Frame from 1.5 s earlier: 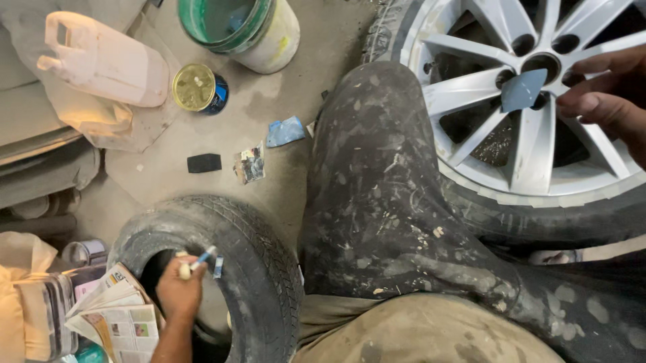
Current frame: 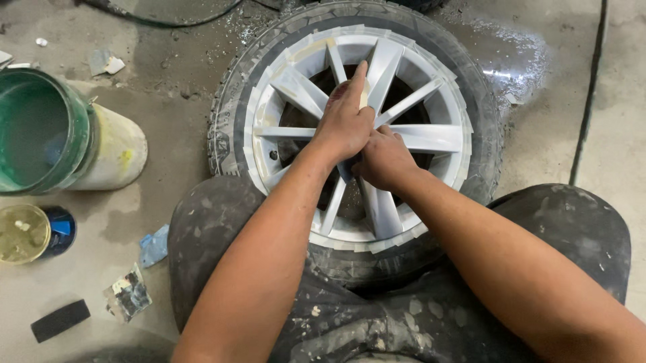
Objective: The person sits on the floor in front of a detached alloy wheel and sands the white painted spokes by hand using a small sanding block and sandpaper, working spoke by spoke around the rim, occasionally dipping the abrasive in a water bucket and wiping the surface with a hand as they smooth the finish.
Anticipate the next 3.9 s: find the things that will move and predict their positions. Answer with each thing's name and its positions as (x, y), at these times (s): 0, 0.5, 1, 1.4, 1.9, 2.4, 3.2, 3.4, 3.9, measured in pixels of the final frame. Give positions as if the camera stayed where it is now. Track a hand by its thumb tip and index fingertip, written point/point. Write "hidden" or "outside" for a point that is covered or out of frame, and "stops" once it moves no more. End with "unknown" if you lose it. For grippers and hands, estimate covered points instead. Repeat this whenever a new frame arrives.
blue-grey sandpaper piece: (347, 169) (391, 103) (399, 89) (395, 105) (392, 104) (399, 96) (393, 98) stops
small cream sanding block: (363, 97) (355, 77) (360, 78) (363, 85) (363, 95) (361, 95) (364, 93) stops
left hand: (367, 111)/(361, 62) (381, 89)/(366, 46) (388, 92)/(381, 58) (389, 93)/(388, 75) (389, 89)/(391, 82) (383, 89)/(388, 78) (388, 98)/(390, 83) (389, 99)/(390, 87) (394, 99)/(392, 84)
right hand: (356, 174)/(355, 147) (389, 103)/(392, 66) (396, 103)/(401, 89) (387, 117)/(390, 91) (398, 95)/(392, 115) (407, 94)/(403, 83) (406, 95)/(401, 83) (410, 94)/(403, 83) (409, 87)/(401, 82)

